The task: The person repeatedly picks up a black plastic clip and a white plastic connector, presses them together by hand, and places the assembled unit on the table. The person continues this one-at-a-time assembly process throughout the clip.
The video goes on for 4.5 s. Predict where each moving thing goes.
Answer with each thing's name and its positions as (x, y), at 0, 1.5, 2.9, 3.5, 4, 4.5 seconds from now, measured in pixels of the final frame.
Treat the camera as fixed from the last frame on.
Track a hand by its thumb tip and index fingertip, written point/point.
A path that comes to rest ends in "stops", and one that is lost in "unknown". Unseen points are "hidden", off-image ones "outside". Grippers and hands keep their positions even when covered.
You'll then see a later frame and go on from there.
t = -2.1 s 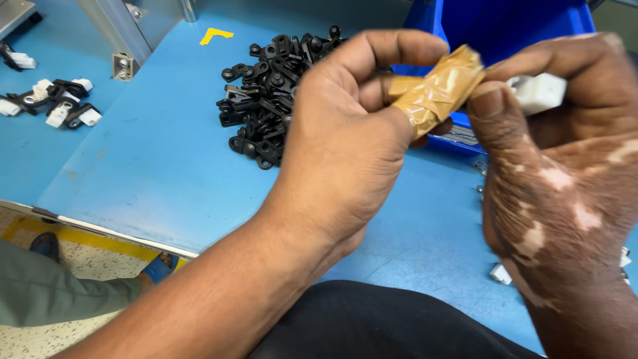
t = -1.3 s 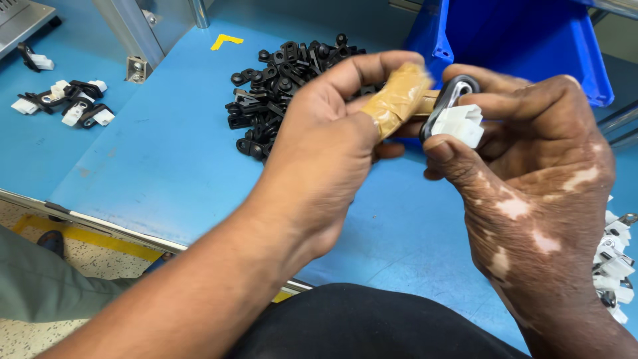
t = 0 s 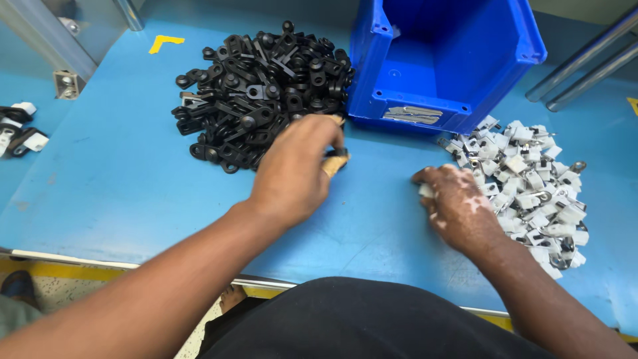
white plastic connector: (427, 190) (388, 108) (408, 63) (321, 34) (574, 101) (544, 121)
black plastic clip: (339, 153) (359, 103) (375, 112) (282, 60) (418, 86) (510, 103)
left hand: (329, 159)/(336, 142) (349, 117)/(374, 132) (360, 100)/(365, 71) (294, 46)/(312, 9) (452, 97)/(459, 36) (450, 101)/(452, 69)
right hand: (427, 202)/(418, 185) (404, 133)/(405, 102) (400, 96)/(453, 51) (366, 81)/(394, 42) (509, 109)/(540, 89) (499, 130)/(535, 104)

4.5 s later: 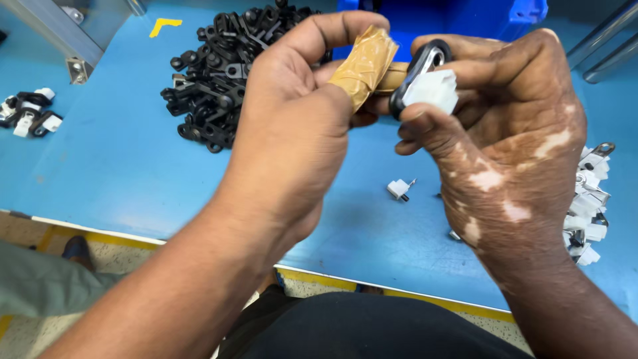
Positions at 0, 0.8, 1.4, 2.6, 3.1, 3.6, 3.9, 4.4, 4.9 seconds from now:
white plastic connector: (432, 92) (442, 18) (407, 12) stops
black plastic clip: (419, 72) (428, 18) (406, 25) stops
white plastic connector: (399, 188) (399, 188) (390, 146) (348, 92) (342, 23) (346, 48) (353, 38) (399, 17) (430, 63)
black plastic clip: hidden (294, 139) (312, 126) (310, 96) (267, 45) (292, 94) (295, 92) outside (403, 20)
left hand: (379, 73)/(387, 35) (301, 158)/(294, 145) (324, 142)/(341, 120) (311, 86)/(340, 111) (315, 69)/(314, 10) (333, 73)/(350, 49) (335, 88)/(344, 53) (326, 23)/outside (399, 13)/outside
right hand: (411, 104)/(465, 72) (439, 131)/(480, 54) (383, 157)/(390, 142) (357, 114)/(363, 82) (340, 46)/(348, 28) (340, 82)/(369, 28) (340, 71)/(389, 19) (368, 53)/(407, 11) (409, 96)/(473, 52)

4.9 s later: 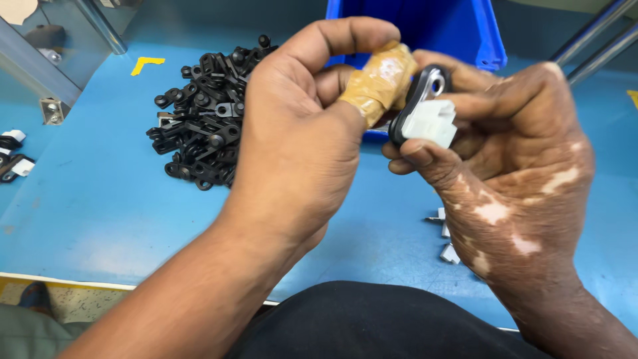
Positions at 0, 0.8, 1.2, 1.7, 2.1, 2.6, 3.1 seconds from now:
white plastic connector: (431, 123) (423, 152) (367, 153) (359, 209) (312, 244) hidden hidden
black plastic clip: (417, 100) (446, 123) (353, 136) (347, 200) (314, 251) stops
white plastic connector: hidden hidden hidden hidden (445, 216) (379, 143) (374, 147)
black plastic clip: hidden hidden hidden hidden hidden (357, 176) (346, 142)
left hand: (396, 76)/(393, 45) (399, 130)/(407, 87) (342, 138)/(354, 115) (323, 219)/(336, 184) (318, 192)/(318, 181) (332, 169)/(355, 159) (316, 160)/(351, 157)
right hand: (411, 148)/(464, 110) (403, 174)/(460, 129) (352, 180)/(407, 135) (341, 235)/(360, 211) (427, 232)/(430, 211) (386, 167)/(397, 136) (374, 168)/(376, 128)

